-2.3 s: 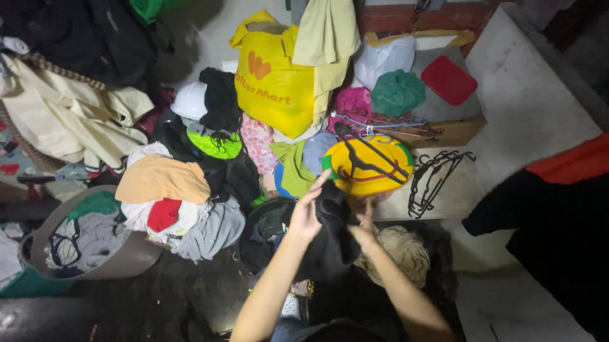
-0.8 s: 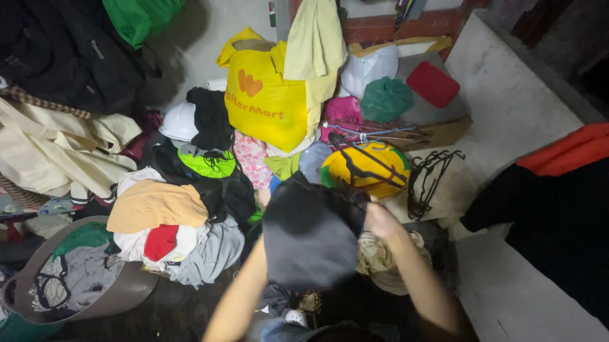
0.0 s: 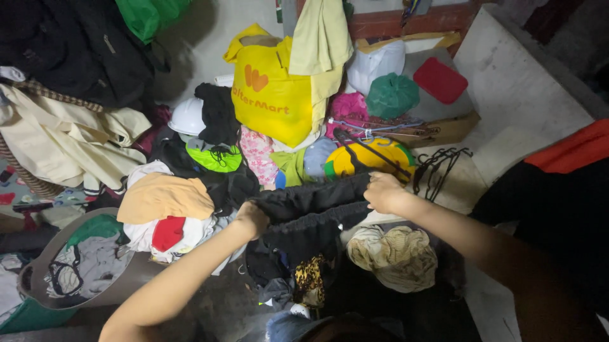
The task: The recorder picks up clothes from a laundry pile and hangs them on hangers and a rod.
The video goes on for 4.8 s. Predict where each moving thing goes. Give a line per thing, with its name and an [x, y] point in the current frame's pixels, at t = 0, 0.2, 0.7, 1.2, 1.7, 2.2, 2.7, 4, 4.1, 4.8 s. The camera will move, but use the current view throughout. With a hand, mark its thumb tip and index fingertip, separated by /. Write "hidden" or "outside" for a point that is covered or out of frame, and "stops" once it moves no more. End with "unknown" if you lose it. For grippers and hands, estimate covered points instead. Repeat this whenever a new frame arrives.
black shorts: [309, 219] [308, 219] [304, 193] [306, 171] [300, 257] [330, 203] [332, 188] [312, 247] [309, 251] [349, 244]
left hand: [257, 230]/[257, 225] [260, 224]/[256, 217] [246, 192]/[246, 191] [239, 205]/[237, 193] [253, 216]/[253, 206] [281, 202]/[275, 191] [311, 215]/[306, 202] [313, 196]/[318, 199] [312, 196]/[317, 199] [335, 233]/[335, 224]
right hand: [371, 208]/[377, 198] [374, 197]/[368, 191] [375, 172]/[366, 167] [370, 198]/[368, 194] [352, 208]/[347, 201] [316, 162]/[314, 153] [351, 127]/[353, 125] [328, 222]/[326, 218] [328, 221]/[328, 217] [339, 196]/[343, 198]

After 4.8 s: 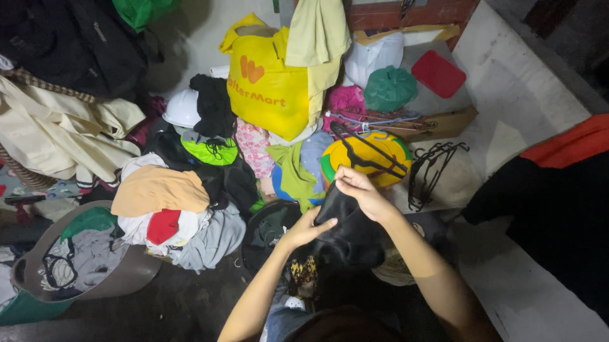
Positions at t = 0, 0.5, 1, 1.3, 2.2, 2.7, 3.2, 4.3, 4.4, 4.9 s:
black shorts: [347, 231] [345, 229] [326, 232] [322, 236] [347, 233] [335, 191] [307, 207] [345, 242] [347, 243] [341, 215]
left hand: [334, 220]/[333, 212] [339, 217]/[350, 218] [332, 190]/[331, 183] [346, 206]/[350, 195] [276, 195]/[284, 188] [293, 169]/[287, 167] [313, 127]/[306, 132] [341, 236]/[329, 220] [329, 235]/[325, 219] [264, 197]/[271, 184]
right hand: [336, 183]/[340, 185] [356, 172]/[357, 173] [348, 210]/[348, 191] [345, 211]/[338, 198] [393, 226]/[395, 217] [416, 190]/[419, 186] [319, 261]/[313, 245] [347, 198]/[347, 200] [355, 193]/[356, 196] [404, 169]/[406, 173]

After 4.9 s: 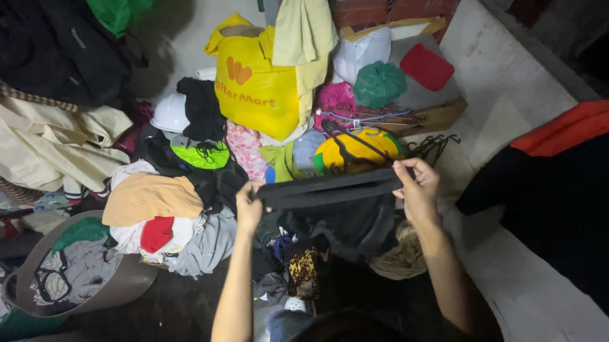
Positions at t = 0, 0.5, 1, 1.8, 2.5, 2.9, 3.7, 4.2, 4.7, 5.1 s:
black shorts: [338, 214] [309, 212] [308, 212] [338, 230] [371, 209] [352, 215] [374, 233] [354, 230] [342, 227] [341, 249]
left hand: [261, 199]/[267, 186] [315, 157]/[312, 155] [312, 164]/[308, 161] [365, 173]/[368, 154] [320, 204]/[328, 203] [325, 176]/[340, 177] [341, 213]/[343, 219] [302, 211]/[291, 207] [293, 198]/[284, 194] [298, 221]/[290, 194]
right hand: [398, 164]/[400, 168] [319, 209]/[319, 196] [265, 329]/[255, 314] [348, 192]/[352, 181] [424, 175]/[409, 170] [394, 210]/[398, 191] [399, 199]/[397, 191] [411, 212]/[418, 205] [412, 225]/[406, 216] [399, 252]/[396, 247]

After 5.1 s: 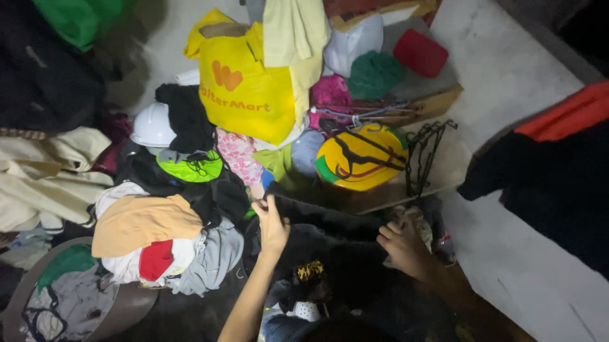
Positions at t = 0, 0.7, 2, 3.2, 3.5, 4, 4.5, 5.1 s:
black shorts: [328, 247] [320, 216] [286, 210] [310, 220] [297, 217] [280, 217] [301, 223] [313, 227]
black plastic hanger: [362, 154] [362, 154] [347, 182] [365, 223] [351, 185] [349, 181] [313, 190] [319, 187]
left hand: [282, 221]/[271, 195] [298, 228]/[301, 198] [268, 207]/[267, 172] [302, 208]/[309, 179] [285, 189]/[282, 178] [279, 199]/[272, 190] [248, 210]/[241, 200] [279, 210]/[273, 200]
right hand: [387, 245]/[384, 239] [365, 224]/[366, 214] [389, 212]/[379, 212] [383, 219]/[366, 225] [369, 210]/[372, 202] [338, 198]/[336, 194] [372, 202]/[363, 187] [354, 222]/[345, 194]

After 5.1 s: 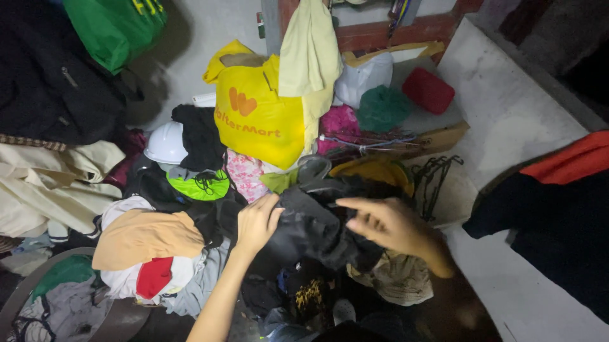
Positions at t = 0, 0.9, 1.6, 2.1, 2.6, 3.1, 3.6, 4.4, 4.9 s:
black shorts: [314, 228] [325, 215] [335, 214] [341, 204] [340, 200] [337, 205] [330, 202] [338, 192] [328, 190]
black plastic hanger: [322, 187] [335, 178] [344, 176] [336, 167] [338, 156] [329, 157] [323, 166] [340, 151] [332, 139]
left hand: [282, 209]/[277, 199] [251, 205]/[253, 191] [313, 188]/[313, 174] [299, 173]/[300, 162] [305, 160]/[305, 150] [281, 161]/[277, 147] [280, 158]/[276, 152] [283, 163]/[277, 149] [270, 154]/[259, 149]
right hand: [354, 222]/[346, 196] [395, 182]/[401, 171] [395, 179]/[400, 171] [401, 158]/[404, 150] [390, 175]/[399, 145] [373, 162]/[379, 152] [363, 167]/[371, 162] [377, 153]/[384, 139] [407, 142]/[409, 135]

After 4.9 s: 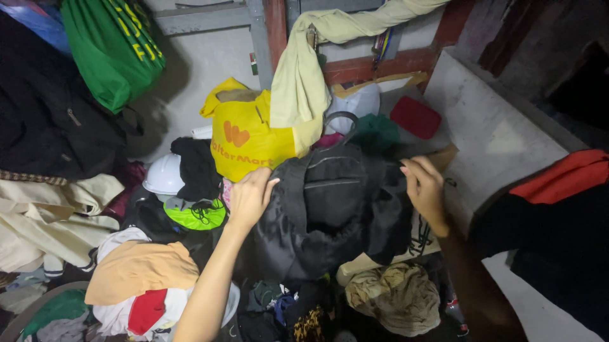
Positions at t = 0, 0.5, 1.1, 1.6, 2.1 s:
black shorts: [331, 214] [333, 203] [392, 223] [535, 231] outside
black plastic hanger: [333, 166] [342, 157] [429, 161] outside outside
left hand: [277, 180]/[268, 177] [283, 165]/[273, 162] [356, 147]/[358, 128] [514, 117]/[526, 90] [550, 106]/[557, 80]
right hand: [401, 168]/[402, 162] [404, 172]/[410, 157] [497, 211]/[498, 206] outside outside

